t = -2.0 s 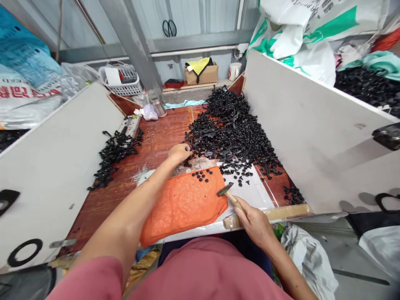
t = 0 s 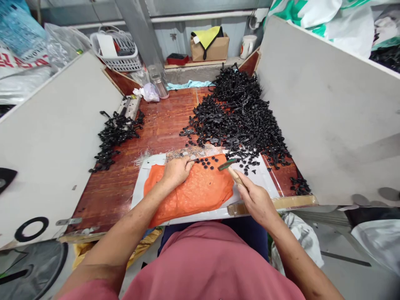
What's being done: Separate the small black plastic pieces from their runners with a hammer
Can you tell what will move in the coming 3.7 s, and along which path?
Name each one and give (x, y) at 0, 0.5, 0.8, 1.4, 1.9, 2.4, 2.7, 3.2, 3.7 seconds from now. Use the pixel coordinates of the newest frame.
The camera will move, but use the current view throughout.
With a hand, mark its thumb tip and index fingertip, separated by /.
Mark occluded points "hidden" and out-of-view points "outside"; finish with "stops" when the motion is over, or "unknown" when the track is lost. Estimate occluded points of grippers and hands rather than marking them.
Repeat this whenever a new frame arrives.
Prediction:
small hammer with wooden handle: (234, 173) (206, 158) (204, 160) (225, 184) (225, 190) (225, 190) (225, 189) (220, 161) (210, 163)
black plastic runner: (193, 162) (193, 161) (192, 161) (195, 168) (200, 171) stops
left hand: (192, 162)/(189, 166) (192, 162)/(191, 164) (191, 162)/(191, 161) (189, 163)/(188, 171) (198, 165)/(191, 172) stops
right hand: (239, 184)/(234, 170) (215, 168)/(207, 154) (213, 169)/(205, 155) (235, 193)/(225, 178) (233, 200)/(224, 185) (233, 197)/(223, 183) (232, 197)/(223, 183) (230, 172)/(223, 156) (218, 170)/(211, 157)

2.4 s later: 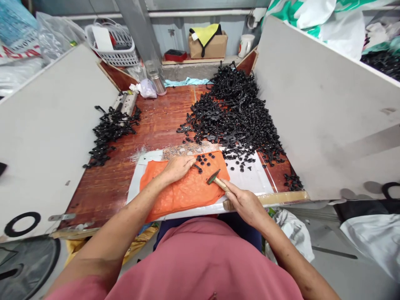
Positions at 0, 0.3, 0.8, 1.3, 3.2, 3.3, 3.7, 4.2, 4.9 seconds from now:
small hammer with wooden handle: (221, 185) (222, 185) (217, 157) (207, 159) (223, 186) (223, 186) (224, 168) (214, 158) (225, 185)
black plastic runner: (197, 167) (197, 168) (197, 167) (196, 168) (201, 171) (201, 171) (202, 172) (203, 172) (100, 106)
left hand: (195, 161)/(189, 169) (195, 162)/(188, 169) (195, 161)/(190, 169) (194, 162)/(190, 170) (199, 159)/(197, 163) (198, 160)/(197, 163) (196, 164)/(198, 165) (196, 165)/(198, 165) (111, 113)/(104, 104)
right hand: (228, 192)/(219, 179) (228, 193)/(219, 179) (226, 168)/(219, 152) (215, 166)/(208, 153) (227, 198)/(225, 199) (227, 198)/(225, 200) (231, 179)/(226, 164) (222, 171)/(215, 155) (232, 194)/(225, 180)

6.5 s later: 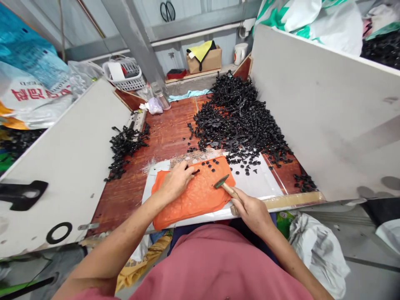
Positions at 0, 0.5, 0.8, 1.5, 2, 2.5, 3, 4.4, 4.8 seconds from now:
small hammer with wooden handle: (228, 190) (229, 191) (229, 190) (230, 190) (230, 190) (229, 191) (228, 189) (211, 160) (211, 159)
black plastic runner: (193, 171) (199, 162) (199, 163) (200, 162) (201, 162) (201, 162) (200, 162) hidden (193, 172)
left hand: (193, 174)/(194, 174) (196, 164)/(196, 167) stops
right hand: (235, 199)/(226, 184) (235, 200)/(227, 186) (235, 200)/(227, 186) (236, 201)/(229, 187) (236, 201)/(229, 187) (236, 201)/(228, 188) (235, 198)/(226, 186) (218, 167)/(212, 155) (221, 167)/(214, 154)

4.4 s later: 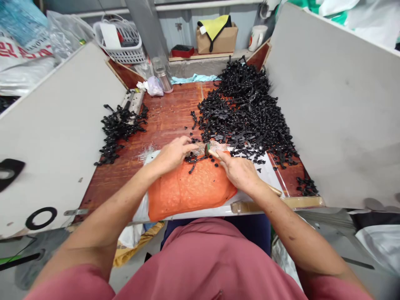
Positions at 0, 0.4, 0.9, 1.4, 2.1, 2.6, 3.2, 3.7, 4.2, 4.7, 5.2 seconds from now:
small hammer with wooden handle: (215, 155) (216, 154) (234, 190) (235, 190) (223, 151) (222, 155) (214, 164) (224, 172) (237, 189) (240, 183) (226, 167)
black plastic runner: hidden (195, 166) (203, 163) (204, 163) (205, 162) (203, 162) (208, 176) (214, 193) (215, 170) (215, 173) (214, 174)
right hand: (222, 164)/(216, 150) (225, 163)/(219, 149) (242, 199)/(232, 184) (241, 199)/(232, 183) (231, 164)/(226, 148) (229, 163)/(224, 150) (213, 178)/(215, 177) (219, 186)/(217, 182) (244, 200)/(237, 184) (247, 194)/(241, 179) (235, 177)/(230, 161)

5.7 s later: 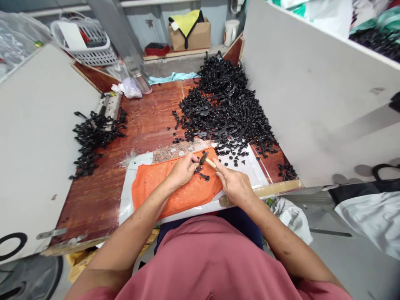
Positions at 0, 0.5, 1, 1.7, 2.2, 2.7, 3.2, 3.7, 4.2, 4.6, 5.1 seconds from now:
small hammer with wooden handle: (212, 164) (224, 180) (222, 179) (224, 180) (225, 180) (224, 180) (224, 180) (224, 180) (211, 153) (206, 156) (215, 153)
black plastic runner: (201, 172) (77, 110) hidden hidden hidden hidden hidden hidden hidden hidden hidden
black plastic runner: hidden hidden hidden hidden (192, 106) (192, 158) stops
left hand: (198, 164)/(198, 164) (94, 106)/(80, 99) (243, 136)/(242, 136) (241, 115)/(245, 115) (195, 106)/(196, 112) (190, 155)/(184, 162) (190, 157)/(185, 165) (190, 157)/(186, 166) (190, 157)/(189, 166) stops
right hand: (220, 174)/(215, 160) (231, 189)/(221, 175) (229, 191)/(222, 176) (232, 191)/(225, 181) (231, 190)/(224, 180) (229, 189)/(223, 179) (229, 190)/(224, 179) (229, 190)/(223, 179) (221, 164)/(213, 148) (216, 165)/(210, 150) (222, 163)/(216, 149)

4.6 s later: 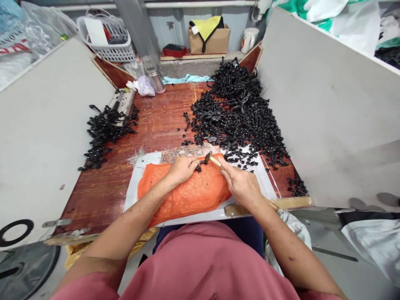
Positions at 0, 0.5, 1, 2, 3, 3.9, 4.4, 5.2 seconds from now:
small hammer with wooden handle: (216, 162) (225, 160) (218, 159) (220, 178) (230, 188) (230, 187) (231, 187) (238, 172)
black plastic runner: (201, 165) (202, 164) (201, 165) (214, 179) (204, 164) stops
left hand: (199, 161)/(198, 170) (200, 161)/(197, 170) (199, 162)/(197, 171) (216, 162)/(210, 152) (215, 155)/(209, 157) (218, 156)/(208, 160) (216, 158)/(207, 157) (213, 159)/(206, 162)
right hand: (226, 172)/(220, 157) (232, 171)/(226, 156) (223, 172)/(218, 156) (218, 192)/(219, 187) (235, 200)/(233, 199) (235, 200)/(232, 199) (237, 198)/(232, 195) (241, 184)/(236, 177)

